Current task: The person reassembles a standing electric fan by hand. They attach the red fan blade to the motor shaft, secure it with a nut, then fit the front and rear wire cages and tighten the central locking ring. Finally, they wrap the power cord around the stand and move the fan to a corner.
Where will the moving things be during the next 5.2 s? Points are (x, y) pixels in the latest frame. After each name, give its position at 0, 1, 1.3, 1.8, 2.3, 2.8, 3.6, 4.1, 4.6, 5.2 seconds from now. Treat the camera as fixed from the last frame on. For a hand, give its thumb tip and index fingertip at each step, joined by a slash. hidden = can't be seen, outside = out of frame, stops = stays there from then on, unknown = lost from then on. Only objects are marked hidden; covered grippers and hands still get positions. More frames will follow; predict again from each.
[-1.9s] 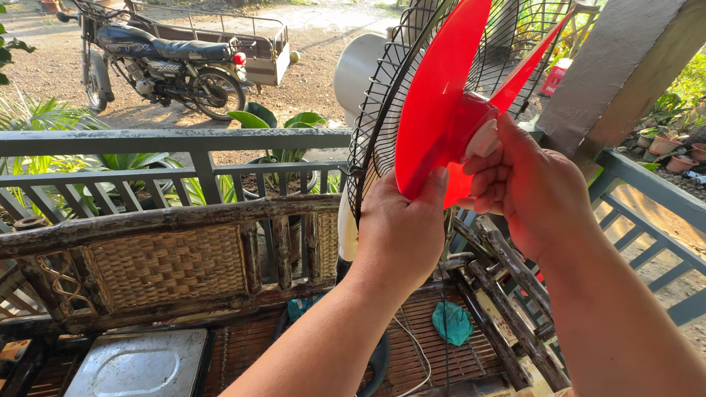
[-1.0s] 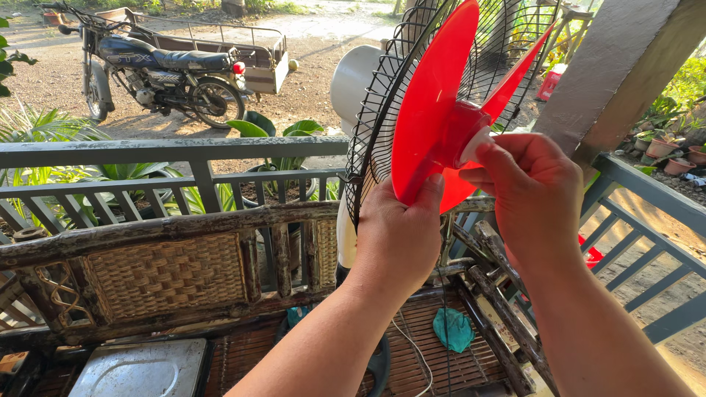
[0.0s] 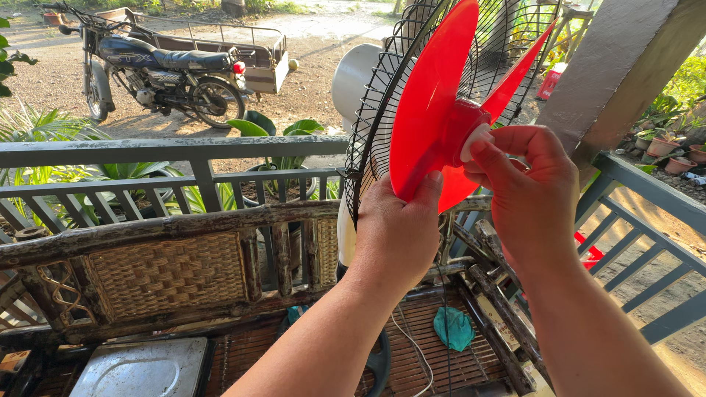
right hand: (478, 143)/(489, 136) (483, 151)/(498, 136) (489, 128)/(476, 151) (468, 158)/(485, 139) (524, 141)/(530, 121) (546, 120)/(525, 111) (497, 127)/(473, 172) (510, 127)/(486, 152) (481, 124)/(460, 157) (491, 116)/(478, 163)

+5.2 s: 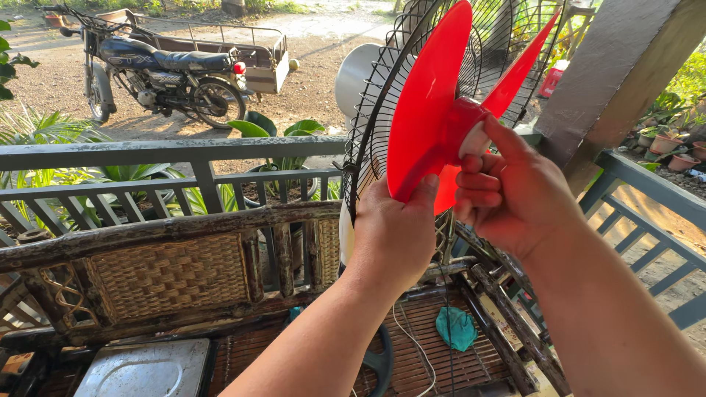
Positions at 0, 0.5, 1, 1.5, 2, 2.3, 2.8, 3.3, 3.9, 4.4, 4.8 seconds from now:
red fan blade: (452, 117) (452, 117) (453, 120) (454, 123) (461, 126) (464, 130) (493, 152) (566, 294) stops
white blade nut: (474, 140) (471, 140) (472, 146) (476, 145) (475, 144) (478, 147) (627, 285) stops
left hand: (431, 173)/(438, 185) (426, 176)/(433, 190) (429, 174)/(432, 189) (423, 184)/(415, 190) (428, 182)/(434, 188) (430, 184)/(438, 189) (422, 199)/(422, 190) (151, 295)/(189, 287) unknown
right hand: (491, 116)/(478, 163) (474, 133)/(459, 165) (489, 117)/(470, 170) (470, 147)/(468, 186) (452, 163)/(495, 194) (459, 169)/(487, 183) (423, 268)/(425, 268) (205, 359)/(171, 379) outside unknown

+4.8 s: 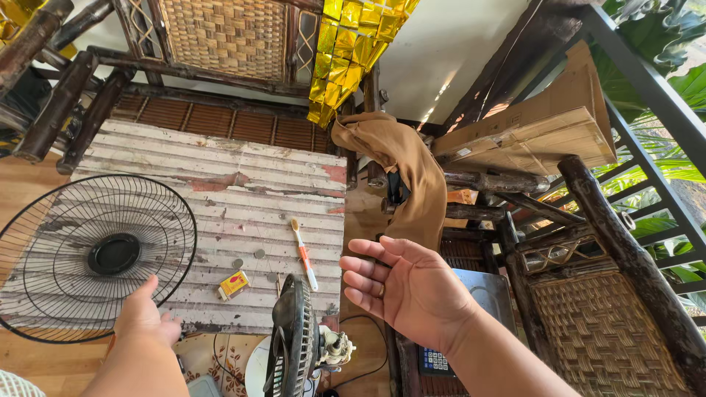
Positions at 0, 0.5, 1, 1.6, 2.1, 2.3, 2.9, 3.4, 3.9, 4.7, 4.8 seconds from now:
front wire cage with black badge: (101, 256) (125, 268) (344, 84) outside hidden hidden hidden hidden hidden hidden hidden
left hand: (151, 279)/(147, 299) (158, 268)/(165, 265) (331, 136)/(325, 142) outside outside outside unknown
right hand: (385, 237)/(355, 244) (404, 237)/(376, 242) (527, 244)/(496, 233) outside outside outside outside outside outside unknown

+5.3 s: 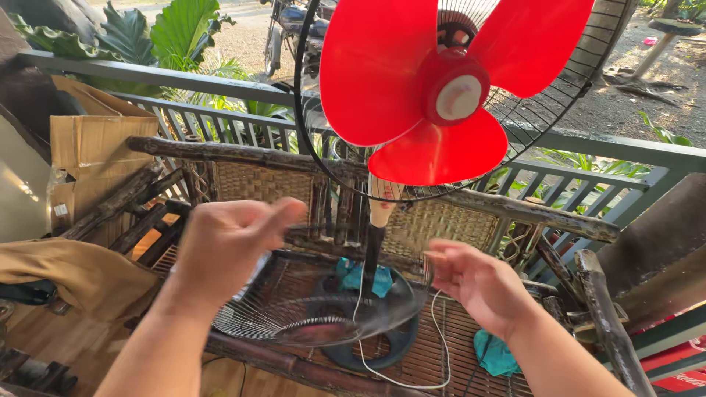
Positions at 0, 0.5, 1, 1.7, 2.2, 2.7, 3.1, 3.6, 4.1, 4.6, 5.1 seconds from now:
front wire cage with black badge: (320, 296) (328, 286) (352, 292) (369, 292) (371, 291) (366, 276) (376, 288) (373, 255) (365, 236) (344, 233) (330, 241)
standing fan with rear wire cage: (452, 55) (451, 57) (441, 61) (433, 61) (433, 67) (420, 64) (442, 63) (448, 64) (455, 67) (464, 67) (462, 64)
left hand: (292, 210)/(275, 246) (381, 211)/(352, 219) (361, 185)/(347, 205) (350, 185)/(354, 194) (353, 186)/(354, 196) (341, 178)/(337, 187) (347, 187)/(343, 198) (355, 189)/(346, 206) (355, 185)/(343, 204) (342, 141)/(328, 161) (333, 139)/(320, 158)
right hand: (453, 251)/(432, 244) (430, 191)/(407, 215) (408, 197)/(405, 225) (534, 190)/(533, 185) (573, 126)/(574, 132) (571, 130)/(580, 134) (676, 38)/(670, 29) outside outside outside outside

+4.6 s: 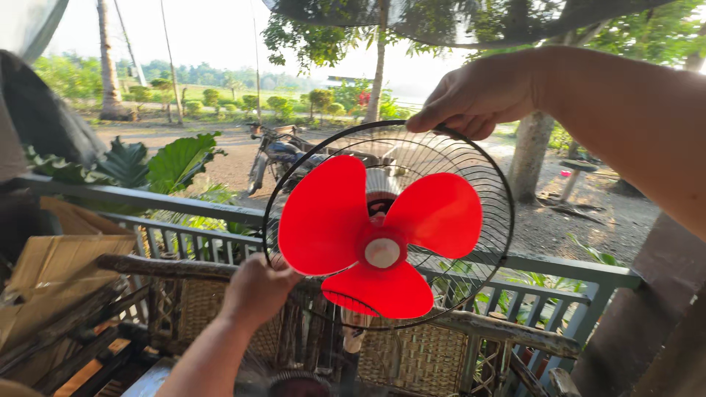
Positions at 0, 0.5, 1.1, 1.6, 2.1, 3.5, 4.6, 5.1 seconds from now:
front wire cage with black badge: (303, 353) (288, 362) (293, 370) (298, 369) outside (403, 246) (391, 232) (384, 231)
standing fan with rear wire cage: (386, 221) (382, 221) (383, 221) (386, 218) (382, 207) stops
left hand: (306, 263)/(293, 280) (297, 262)/(285, 278) (300, 263)/(281, 289) (305, 265)/(280, 295) (261, 300)/(250, 335) (317, 257)/(259, 221) (312, 244)/(260, 210) (307, 246)/(257, 216)
right hand: (414, 124)/(460, 116) (416, 127)/(456, 112) (421, 112)/(462, 117) (431, 121)/(450, 135) (460, 340)/(465, 361) (491, 293)/(483, 280) (470, 271)/(468, 264) (465, 270)/(472, 263)

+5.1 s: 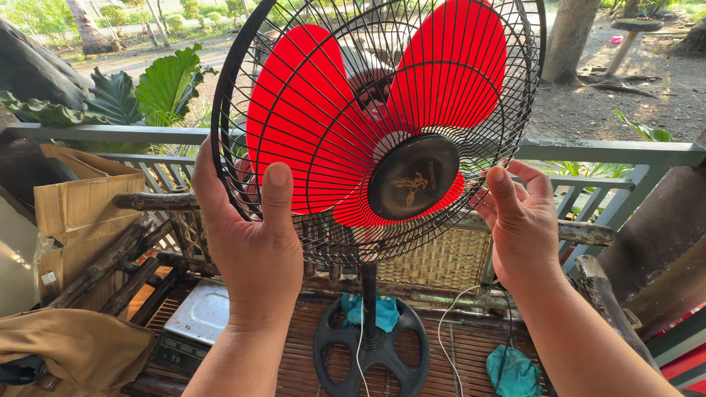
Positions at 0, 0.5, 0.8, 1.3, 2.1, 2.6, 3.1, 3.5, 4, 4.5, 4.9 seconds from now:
front wire cage with black badge: (392, 138) (401, 138) (405, 137) (412, 135) (414, 129) (416, 133) (415, 133) (427, 134) (426, 138) (424, 125) (414, 128)
left hand: (283, 173)/(216, 139) (301, 162)/(210, 117) (309, 157)/(211, 108) (314, 155)/(222, 99) (322, 172)/(255, 121) (332, 199)/(251, 158) (364, 218)/(312, 189) (373, 223)/(314, 195) (370, 227)/(318, 195) (359, 216)/(335, 174) (353, 217)/(329, 174)
right hand: (501, 174)/(507, 164) (508, 179)/(501, 160) (512, 180)/(503, 167) (514, 180)/(501, 168) (517, 187)/(508, 181) (516, 189)/(510, 185) (522, 198)/(486, 191) (390, 253)/(376, 249) (444, 218)/(372, 226) (449, 213)/(383, 242) (443, 215)/(372, 237)

